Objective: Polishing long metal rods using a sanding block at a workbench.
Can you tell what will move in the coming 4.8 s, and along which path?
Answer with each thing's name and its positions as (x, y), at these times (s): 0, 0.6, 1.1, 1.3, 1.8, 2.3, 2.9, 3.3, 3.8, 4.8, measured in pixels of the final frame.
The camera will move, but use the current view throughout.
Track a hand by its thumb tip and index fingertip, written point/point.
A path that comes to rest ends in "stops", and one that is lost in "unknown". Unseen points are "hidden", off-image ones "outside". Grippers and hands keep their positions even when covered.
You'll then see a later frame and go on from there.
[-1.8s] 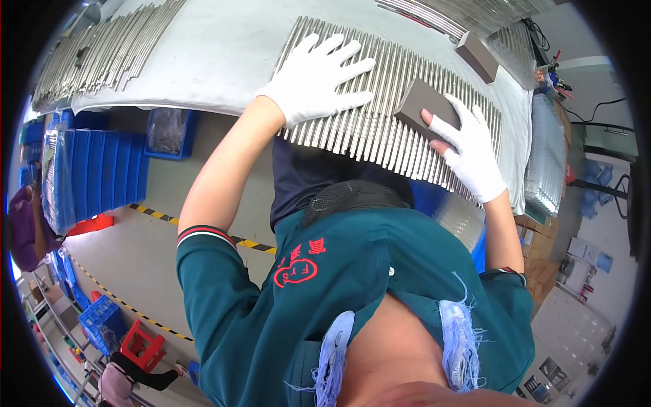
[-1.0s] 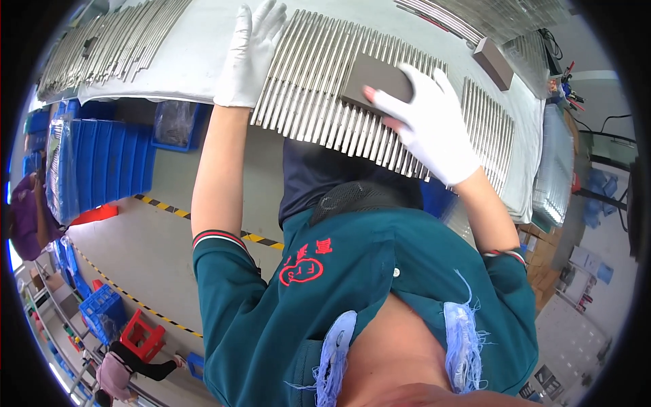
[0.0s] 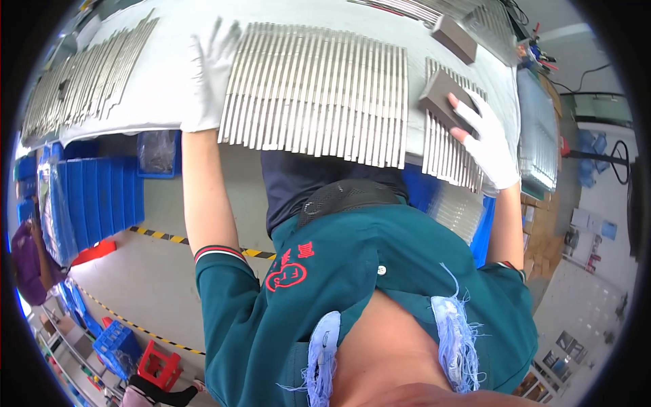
brown sanding block: (448, 101) (473, 110) (478, 133) (455, 123) (433, 112) (430, 95) (492, 136) (433, 111) (410, 104) (441, 122)
row of long metal rods: (341, 100) (367, 102) (370, 103) (368, 103) (359, 101) (366, 102) (388, 108) (382, 107) (376, 107) (379, 102)
left hand: (169, 52)/(221, 20) (172, 43)/(230, 20) (172, 40)/(212, 28) (164, 48)/(218, 25) (168, 50)/(218, 24) (352, 119)/(340, 63) (373, 128)/(358, 61) (379, 148)/(352, 72) (380, 150)/(353, 73) (305, 50)/(277, 19)
right hand: (455, 131)/(449, 97) (474, 141)/(475, 108) (482, 162)/(479, 132) (462, 154)/(451, 130) (443, 143)/(429, 119) (438, 122)/(426, 97) (492, 162)/(489, 135) (442, 140)/(429, 120) (422, 132)/(404, 111) (447, 154)/(439, 125)

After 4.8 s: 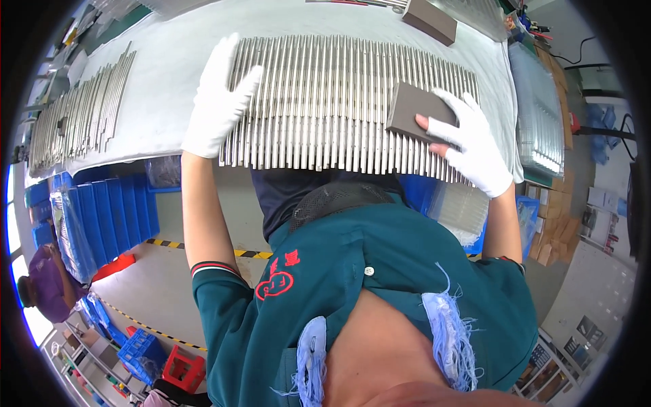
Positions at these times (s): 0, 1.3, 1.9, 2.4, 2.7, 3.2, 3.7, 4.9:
brown sanding block: (421, 113) (256, 91) (297, 88) (482, 30) (501, 29) (509, 33) (505, 32) (499, 28)
row of long metal rods: (346, 104) (329, 100) (329, 103) (345, 101) (351, 99) (350, 108) stops
left hand: (260, 67)/(235, 37) (218, 63)/(231, 37) (192, 63)/(228, 39) (174, 69)/(215, 42) (218, 45)/(217, 29) (294, 44)/(275, 12) (308, 46)/(291, 15) (294, 52)/(277, 17)
right hand: (433, 147)/(418, 117) (290, 116)/(260, 98) (322, 114)/(291, 94) (469, 58)/(499, 31) (488, 38)/(515, 30) (499, 43)/(521, 41) (497, 42)/(518, 37) (492, 35)/(511, 29)

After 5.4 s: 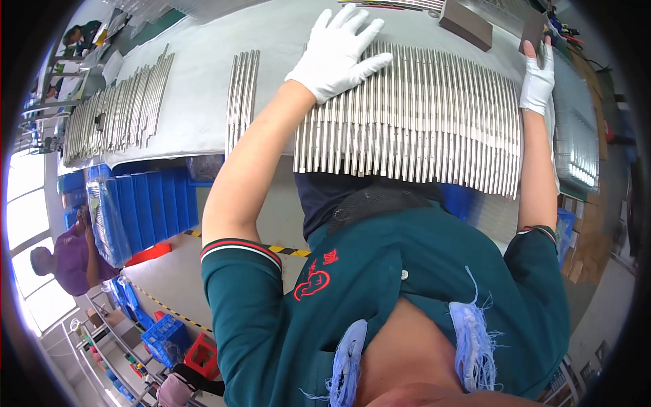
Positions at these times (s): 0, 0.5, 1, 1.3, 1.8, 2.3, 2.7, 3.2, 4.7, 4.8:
row of long metal rods: (397, 114) (402, 117) (391, 117) (389, 114) (393, 113) (401, 120) (394, 118) (396, 121) (386, 105) (384, 105)
left hand: (384, 61)/(371, 24) (438, 82)/(436, 36) (388, 68)/(380, 28) (414, 73)/(407, 31) (400, 72)/(396, 30) (495, 110)/(498, 69) (442, 98)/(449, 57) (486, 114)/(493, 73) (500, 186)/(516, 151) (495, 187)/(511, 151)
right hand: (526, 40)/(545, 36) (521, 42)/(541, 35) (535, 44)/(549, 41) (525, 41)/(544, 35) (535, 42)/(548, 41) (523, 31)/(538, 23) (535, 38)/(542, 36) (529, 35)/(538, 30) (559, 50)/(561, 45) (558, 50)/(560, 47)

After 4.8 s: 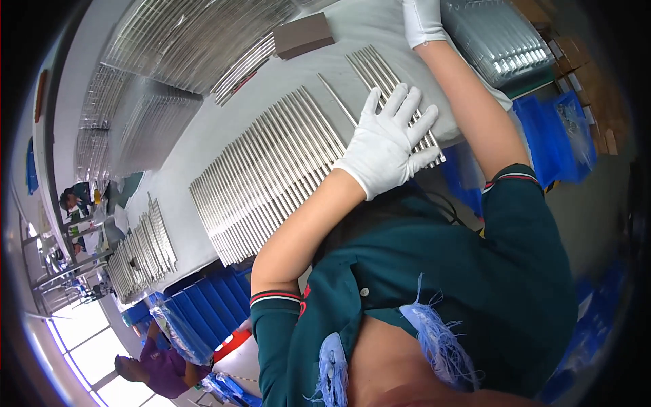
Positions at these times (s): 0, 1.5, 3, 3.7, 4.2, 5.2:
row of long metal rods: (285, 168) (283, 169) (272, 180) (277, 178) (265, 189) (272, 179)
left hand: (434, 154)/(428, 106) (401, 205)/(381, 142) (378, 214)/(358, 159) (395, 212)/(387, 159) (418, 207)/(417, 151) (401, 187)/(353, 125)
right hand: outside outside (336, 4)/outside (337, 3)/outside (341, 1)/outside (332, 12)/outside

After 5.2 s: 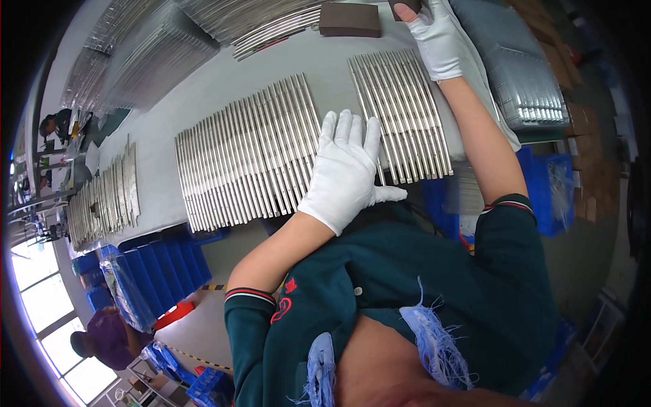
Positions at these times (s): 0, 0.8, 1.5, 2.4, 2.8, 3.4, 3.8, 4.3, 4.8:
brown sanding block: (405, 8) (413, 5) (353, 35) (422, 19) stops
brown sanding block: (350, 20) (350, 20) hidden (348, 22) (344, 26) (338, 95) (333, 94) (325, 98) (389, 12)
row of long metal rods: (275, 148) (280, 150) (256, 157) (242, 164) stops
left hand: (398, 192)/(371, 119) (404, 184)/(395, 126) (348, 188)/(349, 154) (350, 183)/(344, 153) (355, 196)/(351, 164) (361, 204)/(350, 172) (367, 204)/(353, 175) (366, 203)/(346, 178) (368, 203)/(359, 175)
right hand: (390, 8)/outside outside (371, 59)/(367, 17) (360, 25)/(374, 1) (367, 38)/(364, 5) (368, 96)/(337, 63) (366, 96)/(328, 76) (362, 105)/(327, 79) (397, 26)/outside

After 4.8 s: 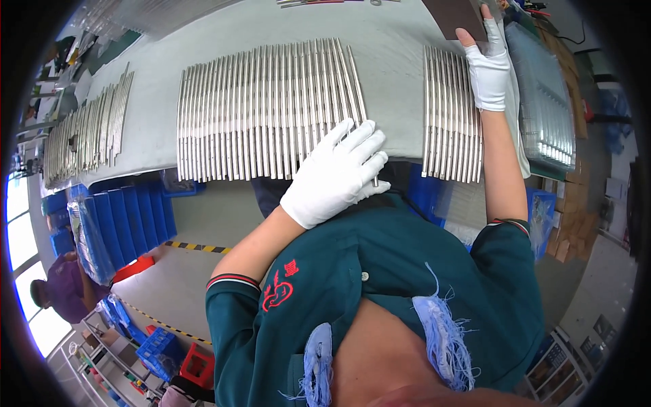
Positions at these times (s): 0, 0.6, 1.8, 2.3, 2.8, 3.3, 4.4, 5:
brown sanding block: (455, 17) (416, 25) (416, 26) (416, 26) (415, 25) (414, 27) hidden (412, 28)
long metal rod: (363, 112) (360, 106) (371, 110) (383, 110) (395, 111) stops
long metal rod: hidden (352, 106) (353, 106) (363, 107) (373, 108) (368, 107) (355, 117) (360, 117)
left hand: (380, 188)/(380, 157) (358, 166)/(365, 134) (355, 164)/(367, 131) (365, 169)/(387, 133) (379, 168)/(401, 137) (366, 161)/(380, 132) (366, 183)/(368, 151) (378, 184)/(380, 150)
right hand: (456, 32)/(480, 9) (437, 44)/(463, 12) (431, 50)/(446, 17) (431, 51)/(446, 17) (432, 50)/(446, 18) (428, 47)/(440, 10) unknown

